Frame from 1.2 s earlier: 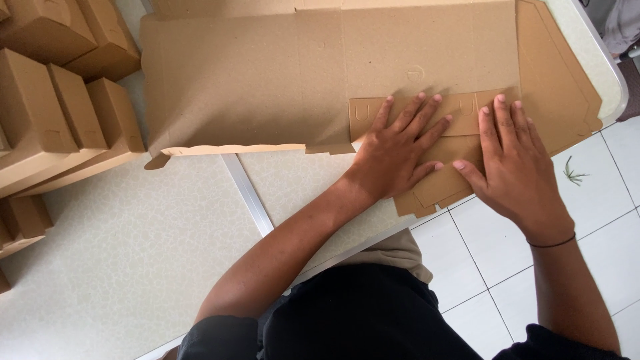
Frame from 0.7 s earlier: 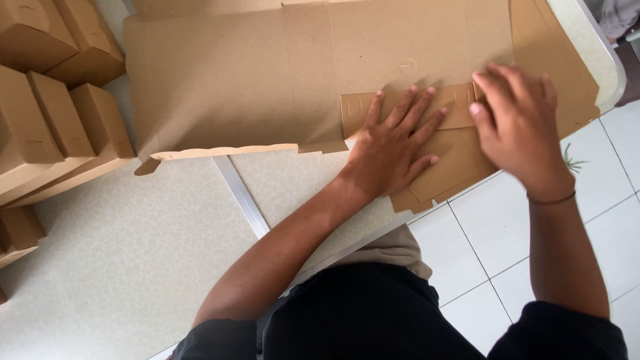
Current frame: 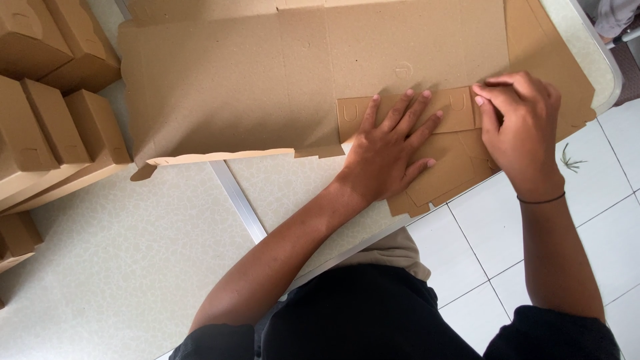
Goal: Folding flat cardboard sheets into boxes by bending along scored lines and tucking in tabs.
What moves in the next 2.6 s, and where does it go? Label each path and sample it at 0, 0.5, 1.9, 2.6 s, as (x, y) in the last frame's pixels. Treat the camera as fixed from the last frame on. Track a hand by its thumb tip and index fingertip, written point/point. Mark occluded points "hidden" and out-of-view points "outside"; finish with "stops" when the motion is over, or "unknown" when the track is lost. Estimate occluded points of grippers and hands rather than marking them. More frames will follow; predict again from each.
right hand: (481, 97)/(475, 91) (449, 142)/(487, 88) (452, 140)/(482, 92) (455, 159)/(484, 109)

